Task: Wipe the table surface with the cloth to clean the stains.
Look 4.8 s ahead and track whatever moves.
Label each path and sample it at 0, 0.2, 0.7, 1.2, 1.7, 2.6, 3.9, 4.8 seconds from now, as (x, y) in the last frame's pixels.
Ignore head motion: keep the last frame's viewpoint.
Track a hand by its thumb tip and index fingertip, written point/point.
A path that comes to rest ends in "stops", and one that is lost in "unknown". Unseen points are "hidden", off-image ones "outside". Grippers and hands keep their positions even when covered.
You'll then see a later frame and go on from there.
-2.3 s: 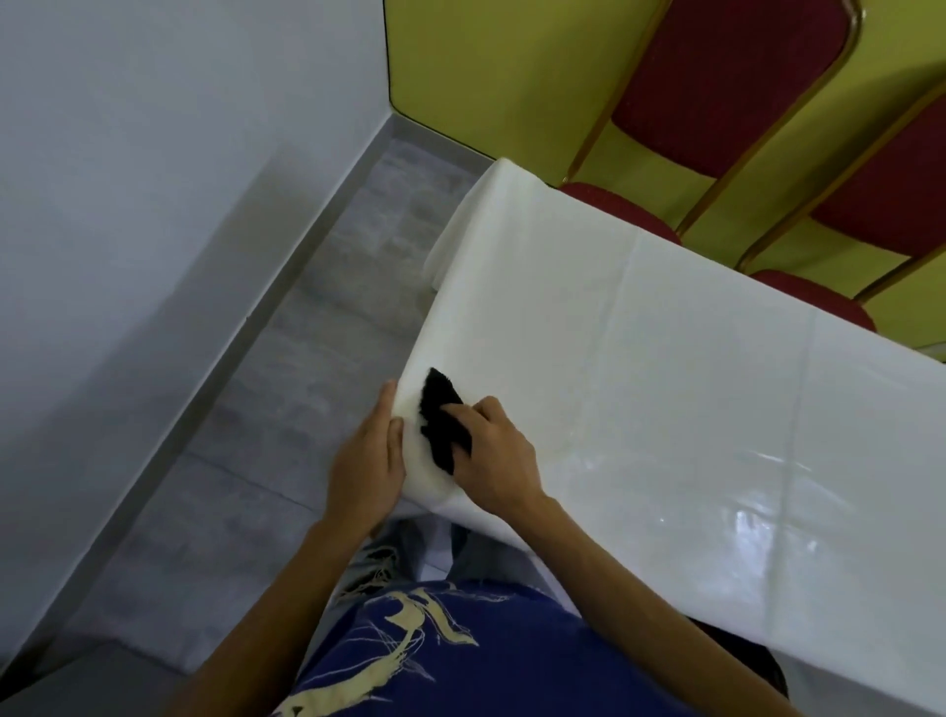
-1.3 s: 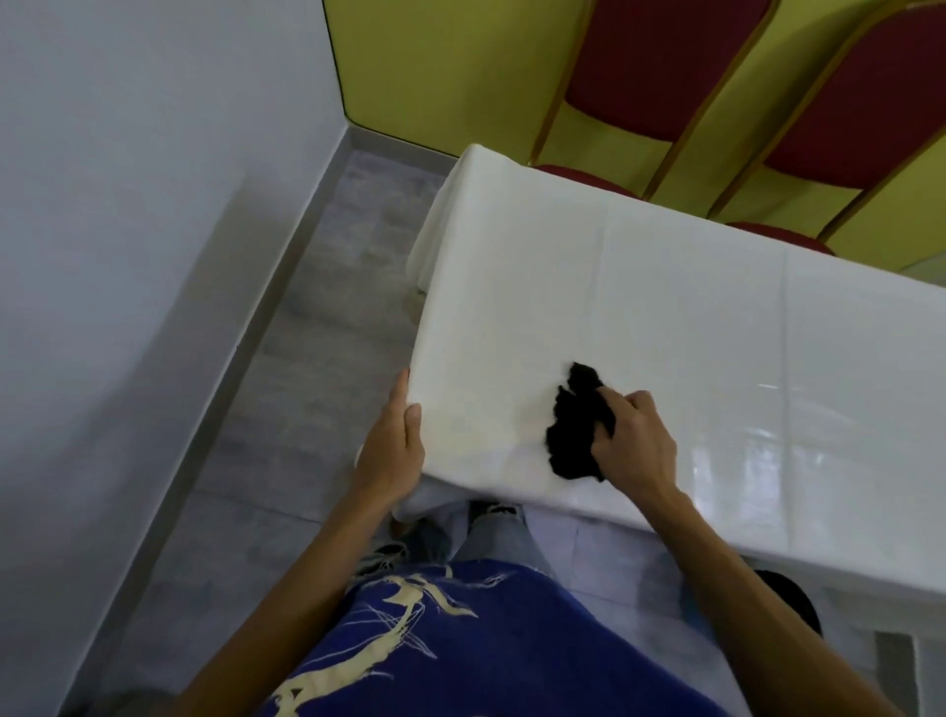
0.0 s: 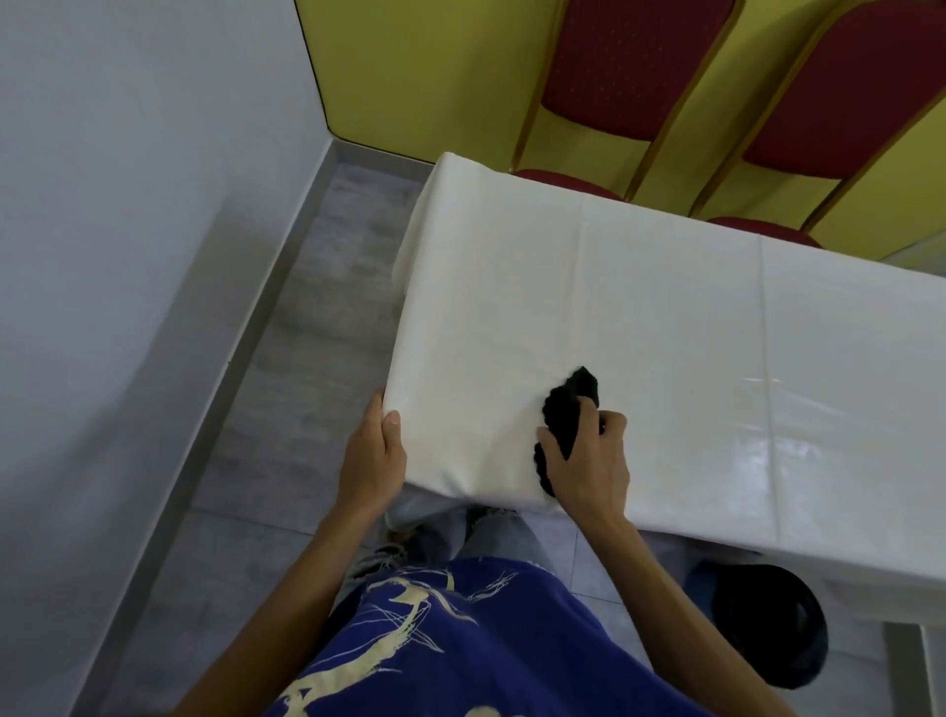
black cleaning cloth: (563, 424) (515, 429) (552, 411) (482, 386) (616, 338) (584, 260) (634, 390) (584, 464)
left hand: (392, 411)/(392, 391) (393, 411)/(391, 389) (397, 411)/(395, 393) (430, 405)/(410, 352) (447, 411)/(445, 358) (455, 406)/(450, 362) (437, 494)/(429, 451) (531, 484)/(526, 441)
right hand: (545, 429)/(578, 405) (513, 432)/(528, 411) (564, 413)/(564, 381) (481, 407)/(484, 381) (633, 335)/(635, 320) (582, 275)/(585, 262) (649, 400)/(655, 383) (584, 481)/(588, 453)

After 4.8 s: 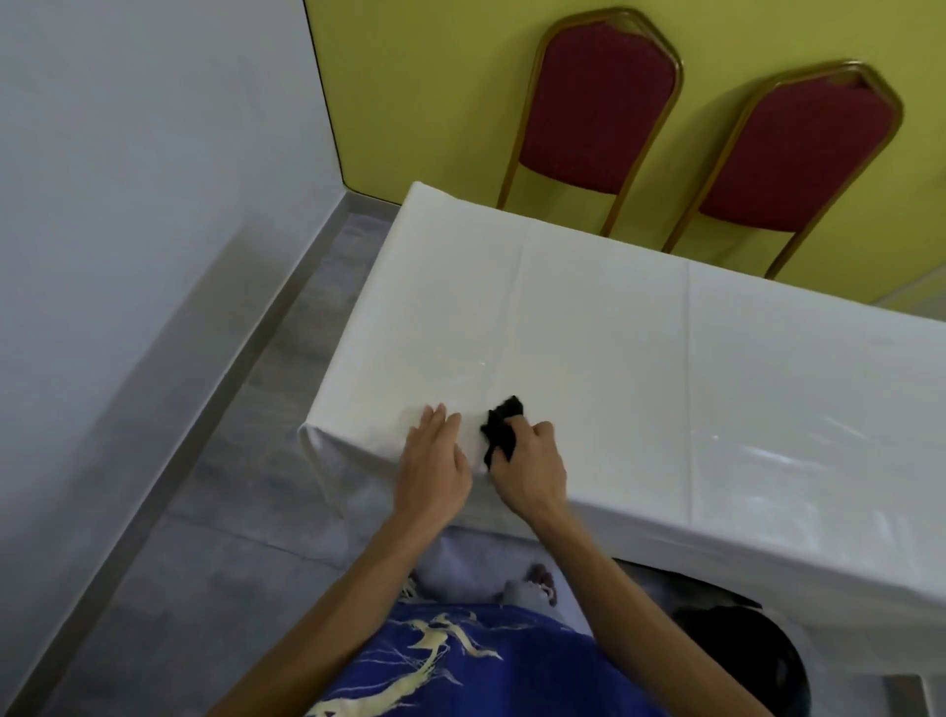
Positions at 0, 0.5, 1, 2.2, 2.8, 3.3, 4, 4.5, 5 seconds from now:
black cleaning cloth: (501, 430) (693, 459) (698, 465) (800, 462) (718, 405) (725, 362) (742, 387) (745, 380) (666, 451)
left hand: (447, 440)/(449, 405) (542, 446)/(531, 411) (599, 459)/(584, 428) (638, 472)/(613, 431) (645, 472)/(619, 429) (627, 471)/(614, 427) (634, 470)/(615, 430) (632, 473)/(615, 431) (626, 474)/(611, 434)
right hand: (499, 444)/(507, 423) (704, 461)/(709, 449) (711, 460)/(701, 439) (815, 467)/(815, 454) (734, 396)/(724, 379) (725, 373)/(727, 361) (748, 394)/(744, 383) (746, 392)/(747, 381) (672, 460)/(658, 439)

